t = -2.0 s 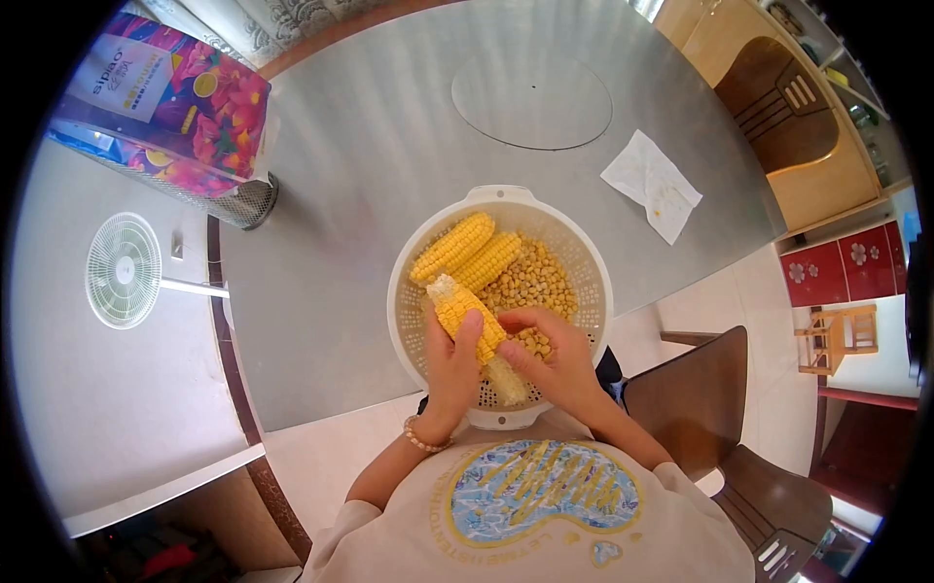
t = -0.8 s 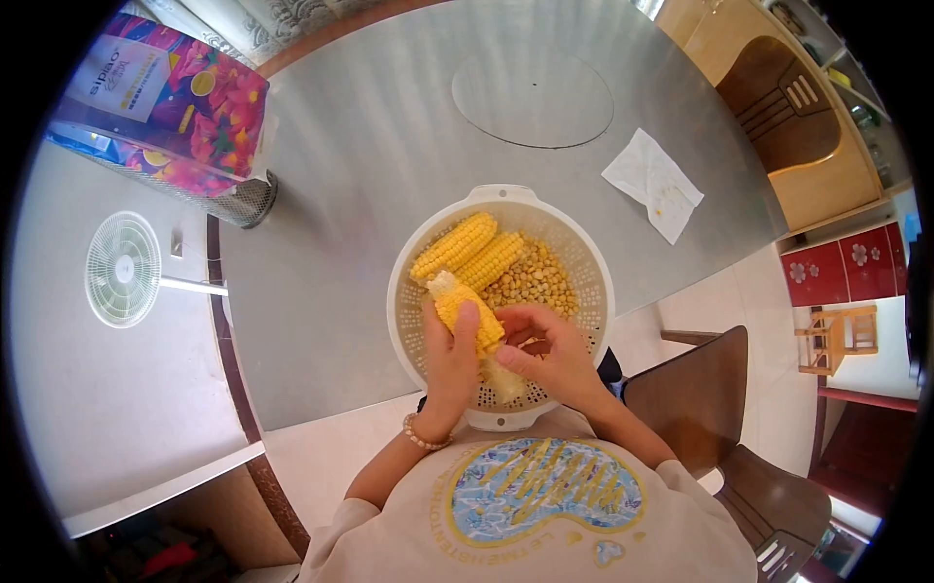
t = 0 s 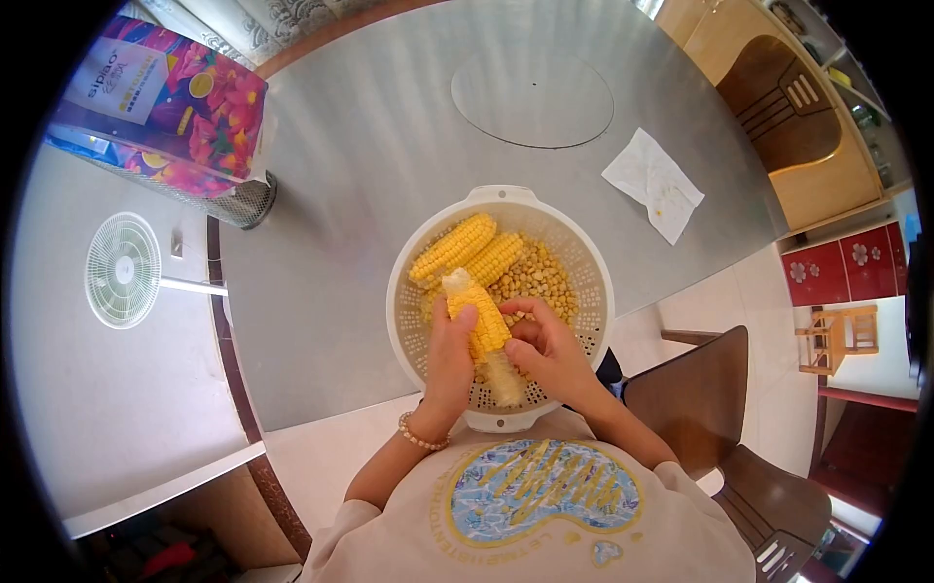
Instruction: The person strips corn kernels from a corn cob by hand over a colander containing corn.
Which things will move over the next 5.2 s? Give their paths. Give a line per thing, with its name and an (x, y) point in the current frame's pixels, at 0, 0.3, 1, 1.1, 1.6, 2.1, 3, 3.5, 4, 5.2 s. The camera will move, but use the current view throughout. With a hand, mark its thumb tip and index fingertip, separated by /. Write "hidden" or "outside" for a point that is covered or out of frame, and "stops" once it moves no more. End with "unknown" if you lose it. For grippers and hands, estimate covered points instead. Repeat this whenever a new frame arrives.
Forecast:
right hand: (501, 347)/(501, 314) (496, 356)/(505, 319) (499, 357)/(498, 323) (504, 350)/(504, 321) (503, 339)/(501, 309) (512, 338)/(514, 302) (519, 341)/(517, 320) (508, 346)/(507, 314) (502, 344)/(500, 317) (508, 340)/(488, 315)

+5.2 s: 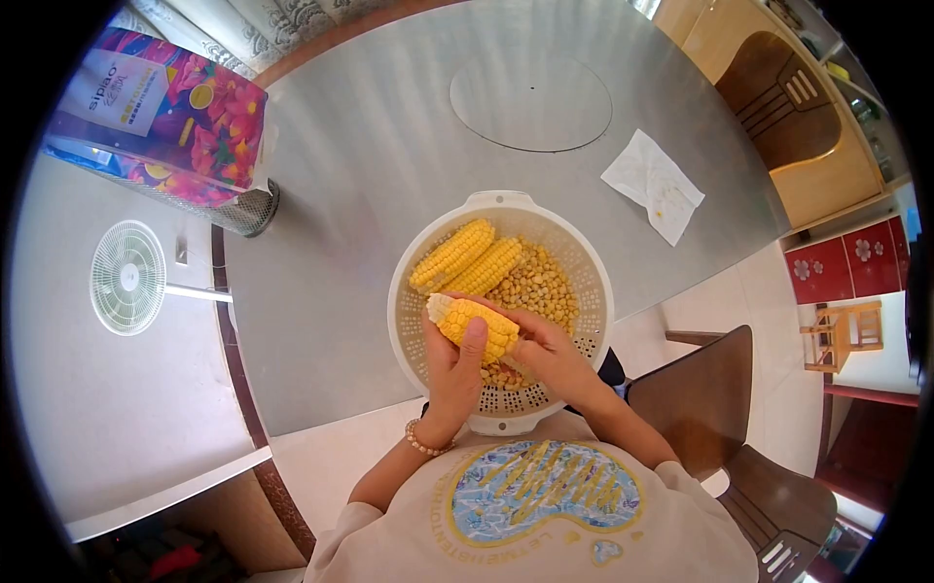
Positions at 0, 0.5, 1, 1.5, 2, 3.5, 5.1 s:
left hand: (478, 320)/(465, 298) (464, 317)/(462, 297) (456, 314)/(457, 296) (460, 317)/(460, 300) (468, 318)/(462, 301) (439, 311)/(453, 299) unknown
right hand: (508, 345)/(488, 320) (506, 346)/(491, 320) (492, 353)/(495, 326) (502, 336)/(497, 331) (509, 353)/(504, 332) (500, 346)/(487, 318) unknown

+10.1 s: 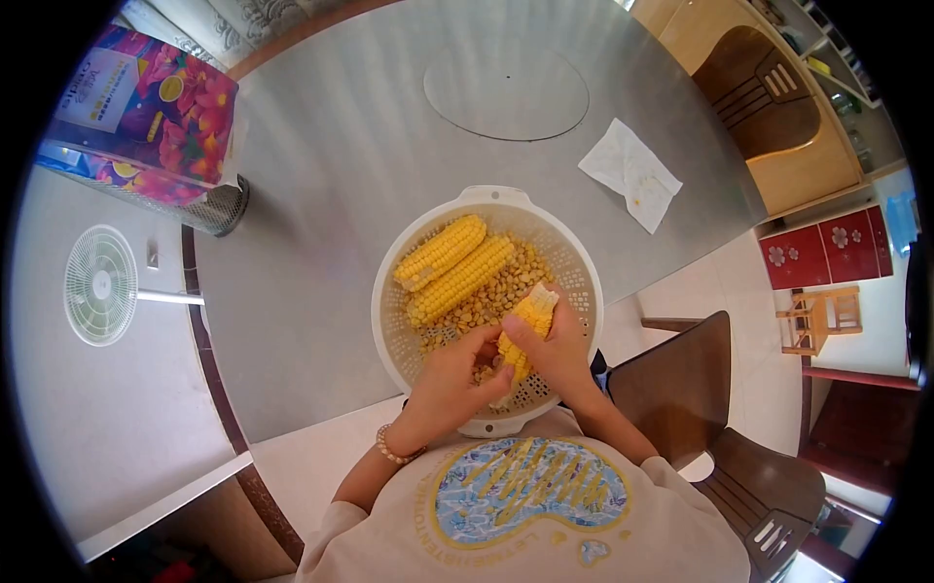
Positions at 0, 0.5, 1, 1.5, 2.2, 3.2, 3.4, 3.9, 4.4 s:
left hand: (510, 372)/(501, 334) (488, 368)/(497, 346) (496, 353)/(500, 342) (489, 348)/(499, 326) (503, 373)/(500, 337) (511, 363)/(502, 340) (496, 349)/(500, 342) (506, 361)/(501, 353) (503, 355)/(498, 347)
right hand: (507, 321)/(526, 291) (518, 316)/(520, 300) (523, 313)/(527, 298) (541, 303)/(541, 287) (504, 329)/(523, 299) (520, 313)/(523, 298) stops

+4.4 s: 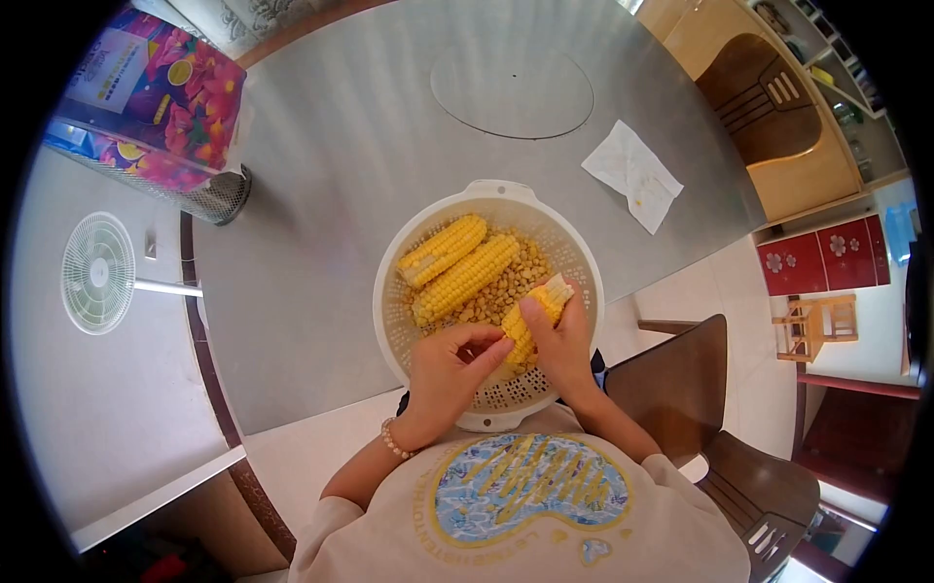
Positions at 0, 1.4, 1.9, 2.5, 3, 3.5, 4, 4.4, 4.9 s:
left hand: (504, 348)/(499, 340) (517, 374)/(507, 333) (511, 376)/(504, 351) (498, 360)/(512, 339) (500, 366)/(507, 356) (518, 367)/(513, 348) (520, 361)/(516, 348) (517, 360)/(513, 345) (512, 362)/(508, 352)
right hand: (525, 303)/(540, 283) (516, 307)/(534, 289) (505, 315)/(530, 284) (533, 299)/(538, 287) (521, 309)/(530, 290) (520, 311)/(534, 289) (521, 311)/(534, 292) (527, 305)/(539, 283) (518, 315)/(533, 287)

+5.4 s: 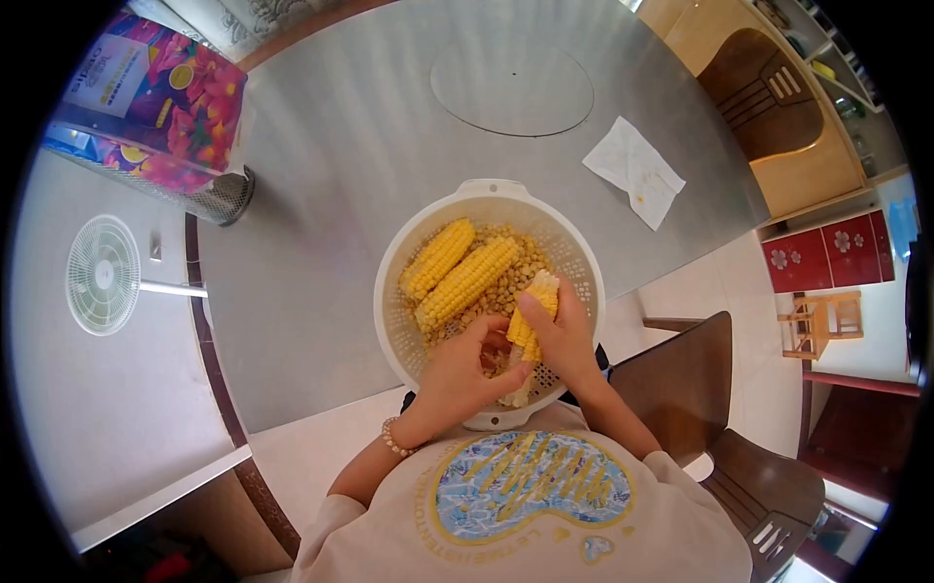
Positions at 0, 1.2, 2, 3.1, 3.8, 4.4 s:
left hand: (526, 367)/(508, 331) (515, 368)/(507, 323) (516, 369)/(505, 323) (491, 354)/(496, 325) (496, 358)/(500, 330) (510, 359)/(504, 327)

